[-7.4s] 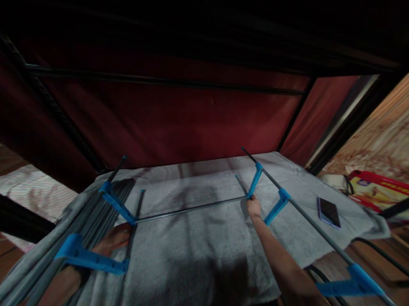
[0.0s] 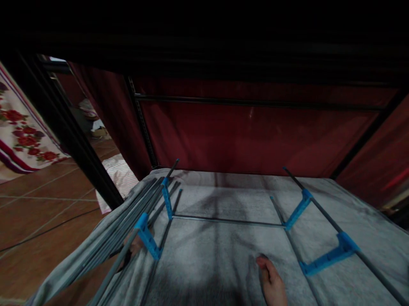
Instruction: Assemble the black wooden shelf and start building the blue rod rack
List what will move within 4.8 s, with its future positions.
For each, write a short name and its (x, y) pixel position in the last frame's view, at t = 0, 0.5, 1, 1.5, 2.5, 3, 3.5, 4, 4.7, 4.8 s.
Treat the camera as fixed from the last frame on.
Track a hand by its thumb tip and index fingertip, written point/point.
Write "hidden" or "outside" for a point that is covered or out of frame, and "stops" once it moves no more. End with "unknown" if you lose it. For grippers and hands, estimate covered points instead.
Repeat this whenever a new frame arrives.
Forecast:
rod rack frame with blue connectors: (228, 221) (228, 221) (228, 221) (235, 219) (238, 219) (237, 219) (236, 219) (233, 219) (230, 219) (228, 221)
gray metal rod: hidden hidden hidden (200, 193) (206, 191) (206, 192) (206, 191) (207, 191) (228, 192) (231, 193)
right hand: (261, 268)/(257, 263) (261, 266)/(258, 262) (288, 231)/(293, 220) (305, 203)/(307, 193) (301, 199)/(301, 191) stops

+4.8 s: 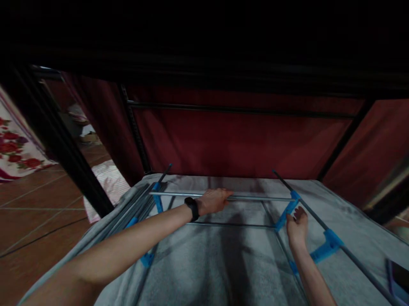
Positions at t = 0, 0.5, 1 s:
rod rack frame with blue connectors: (220, 224) (220, 224) (210, 223)
left hand: (228, 203)/(234, 197) (170, 165)/(169, 162) (165, 187)/(165, 190)
right hand: (286, 214)/(293, 206) (224, 206)/(219, 194) (188, 197)/(178, 192)

